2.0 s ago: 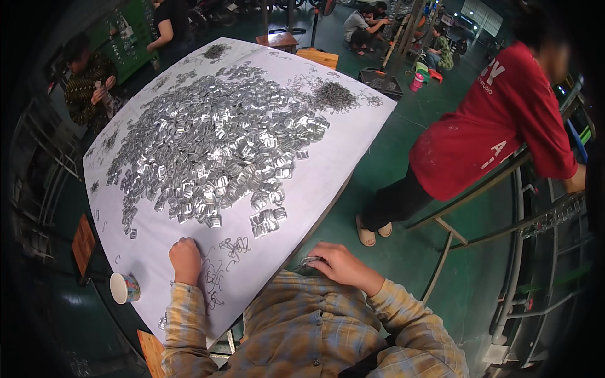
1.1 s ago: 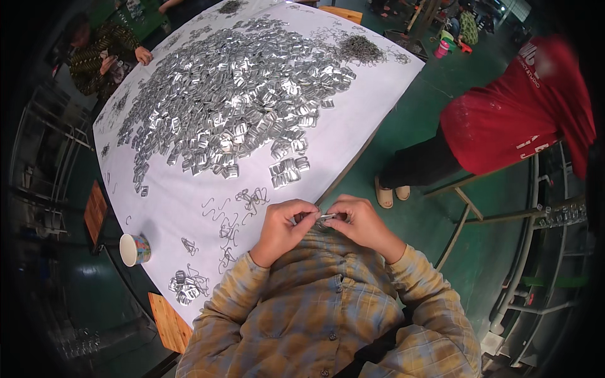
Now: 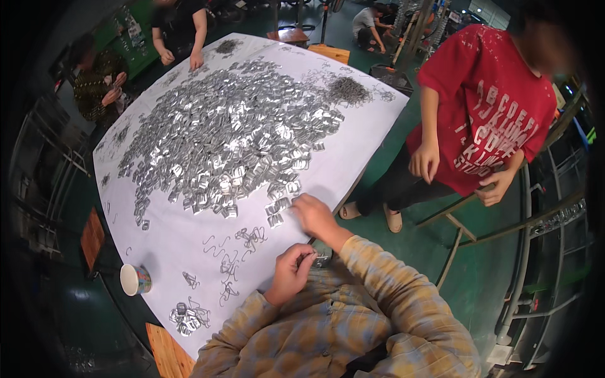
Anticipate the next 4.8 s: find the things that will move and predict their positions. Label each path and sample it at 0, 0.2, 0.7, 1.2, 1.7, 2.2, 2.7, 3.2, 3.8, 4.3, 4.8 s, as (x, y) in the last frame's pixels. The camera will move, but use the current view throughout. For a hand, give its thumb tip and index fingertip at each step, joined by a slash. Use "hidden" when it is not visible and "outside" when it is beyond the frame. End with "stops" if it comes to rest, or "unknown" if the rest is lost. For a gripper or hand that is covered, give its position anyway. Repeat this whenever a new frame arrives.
chain of metal buckles and wire hooks: (320, 256) (325, 253) (326, 246) (323, 244) (322, 248) (318, 249) (320, 256) (318, 250) (321, 248) (318, 247) (325, 241)
silver metal buckle: (307, 216) (311, 222) (324, 234) (329, 238) (325, 240) (321, 245) hidden hidden hidden hidden hidden
silver metal buckle: (284, 203) (284, 203) (284, 203) (284, 203) (284, 203) (284, 203) (298, 203) (317, 226) (318, 236) stops
left hand: (314, 255)/(313, 253) (319, 251)/(318, 249) (322, 246)/(321, 243) (218, 244)/(219, 244) (232, 239)/(231, 238) (312, 246)/(311, 243) (312, 251)/(313, 248) (313, 247)/(311, 244) (318, 246)/(314, 241) (317, 246)/(316, 239) (323, 246)/(320, 240)
right hand: (292, 214)/(294, 210) (312, 219)/(312, 221) (326, 239)/(324, 235) (332, 242)/(333, 238) (325, 245)/(324, 240) (321, 251)/(320, 243) (301, 213)/(301, 198) (318, 230)/(315, 219) (323, 240)/(321, 229) (324, 240)/(323, 228) (327, 236)/(327, 226)

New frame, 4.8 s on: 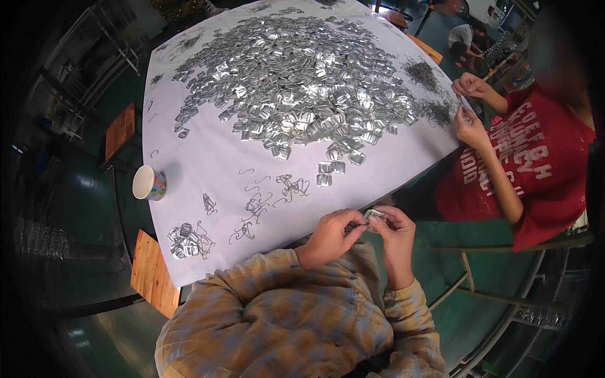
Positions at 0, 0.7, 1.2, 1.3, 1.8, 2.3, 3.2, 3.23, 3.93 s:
chain of metal buckles and wire hooks: (365, 222) (360, 221) (351, 222) (353, 224) (352, 223) (343, 231) (342, 223) (342, 224) (361, 225)
silver metal buckle: (374, 215) (370, 218) (358, 218) (359, 219) (356, 220) hidden hidden hidden hidden
silver metal buckle: (324, 180) (324, 180) (324, 180) (324, 180) (324, 180) (325, 180) (365, 214) (365, 215) (374, 220)
left hand: (361, 226)/(360, 219) (246, 173)/(245, 175) (341, 218)/(342, 214) (347, 222)/(348, 218) (343, 217)/(344, 213) (341, 230)/(344, 225) (350, 221)/(348, 215) (350, 221)/(349, 215) (321, 184)/(315, 161)
right hand: (370, 217)/(374, 208) (364, 223)/(369, 213) (354, 223)/(362, 203) (353, 224)/(361, 205) (353, 225)/(361, 208) (329, 192)/(332, 179) (365, 217)/(367, 202) (365, 217)/(367, 203) (370, 225)/(377, 217)

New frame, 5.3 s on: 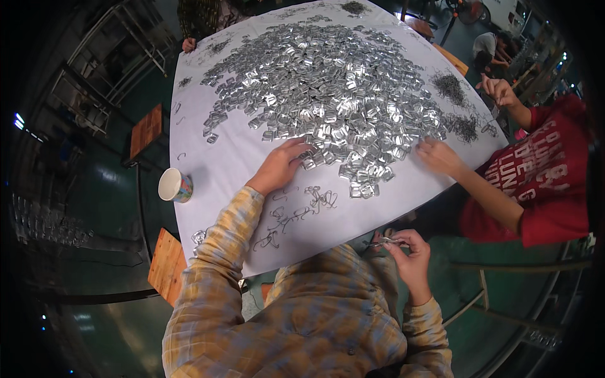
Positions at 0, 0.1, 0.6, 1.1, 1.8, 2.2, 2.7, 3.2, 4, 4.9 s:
silver metal buckle: hidden hidden hidden hidden hidden hidden hidden (370, 189) (387, 221) (392, 237)
left hand: (297, 159)/(307, 149) (289, 169)/(293, 164) (291, 186)/(290, 187) (375, 241)/(376, 236) (372, 239)/(376, 235) (380, 243)/(382, 239) (388, 244)/(387, 240) (375, 242)/(377, 236) (377, 231)/(376, 228) (317, 208)/(318, 207)
right hand: (387, 244)/(394, 239) (386, 245)/(393, 240) (377, 243)/(383, 234) (383, 240)/(389, 226) (377, 244)/(383, 227) (384, 248)/(392, 226) (385, 246)/(398, 221) (378, 210)/(384, 198) (389, 223)/(386, 219) (391, 239)/(391, 235)

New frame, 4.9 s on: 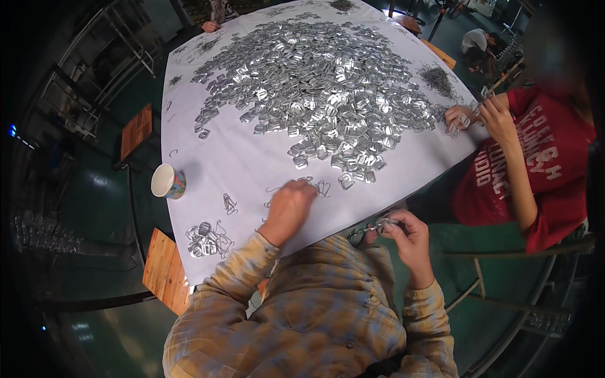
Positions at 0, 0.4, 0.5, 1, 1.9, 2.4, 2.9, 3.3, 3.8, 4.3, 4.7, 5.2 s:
chain of metal buckles and wire hooks: (376, 227) (375, 221) (374, 221) (372, 223) (366, 239) (368, 231) (369, 229) (378, 225) (379, 225) (370, 225) stops
silver metal buckle: (346, 181) (346, 181) (346, 181) (346, 181) (365, 202) (377, 216) (382, 223) (390, 220) (391, 220) (380, 219) stops
left hand: (312, 198)/(313, 197) (277, 189)/(275, 189) (293, 190)/(294, 188) (366, 218)/(367, 212) (360, 235)/(363, 231) (365, 222)/(363, 218) (346, 216)/(348, 214) (297, 181)/(298, 181) (313, 191)/(315, 187) (310, 186)/(309, 187) (359, 212)/(359, 210) (368, 214)/(368, 212)
right hand: (386, 225)/(386, 221) (381, 222)/(382, 217) (379, 222)/(380, 216) (374, 226)/(376, 219) (349, 185)/(353, 177) (375, 222)/(376, 217) (381, 229)/(383, 224) (387, 227)/(389, 222) (387, 227)/(389, 221) (376, 227)/(378, 222) (373, 225)/(375, 220) (370, 226)/(374, 222)

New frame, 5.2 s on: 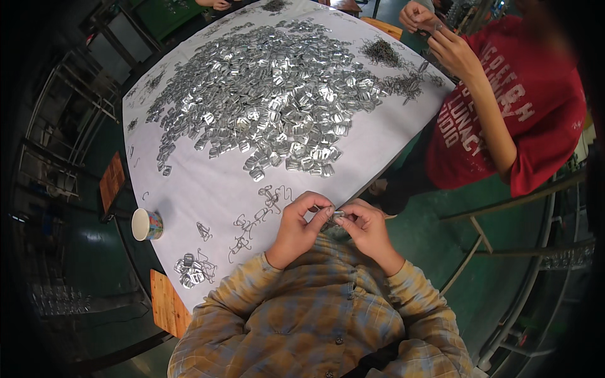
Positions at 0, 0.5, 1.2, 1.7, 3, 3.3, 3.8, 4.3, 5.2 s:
silver metal buckle: (327, 170) (328, 170) (339, 207) (342, 213) (340, 211) (340, 214) (338, 214) (340, 216) hidden
left hand: (330, 210)/(329, 207) (331, 223)/(331, 220) (333, 214)/(334, 209) (332, 223)/(333, 217) (329, 204)/(326, 202) (329, 206)/(327, 203) (324, 202)/(325, 195) (331, 216)/(330, 212) (333, 213)/(330, 211)
right hand: (338, 220)/(340, 215) (327, 178)/(333, 165) (344, 211)/(345, 198) (346, 215)/(347, 205) (344, 218)/(344, 199) (342, 221)/(342, 202) stops

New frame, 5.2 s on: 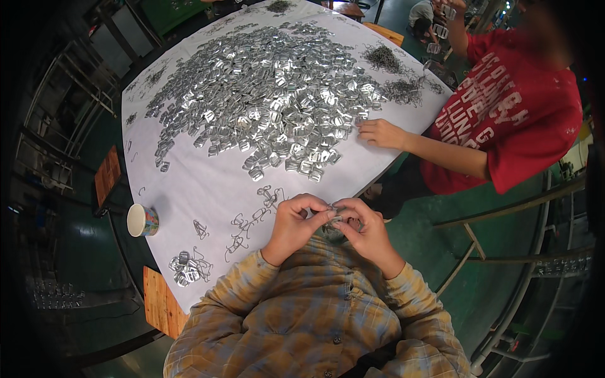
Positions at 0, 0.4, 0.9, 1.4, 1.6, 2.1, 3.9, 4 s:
silver metal buckle: (316, 175) (316, 175) (316, 175) (326, 177) (329, 202) (331, 216) (345, 217) (345, 218)
right hand: (338, 225)/(337, 206) (337, 224)/(338, 205) (331, 200)/(333, 185) (323, 188)/(325, 173) (330, 208)/(333, 197) (341, 218)/(342, 212) (345, 222)/(346, 213) (345, 222)/(345, 213)

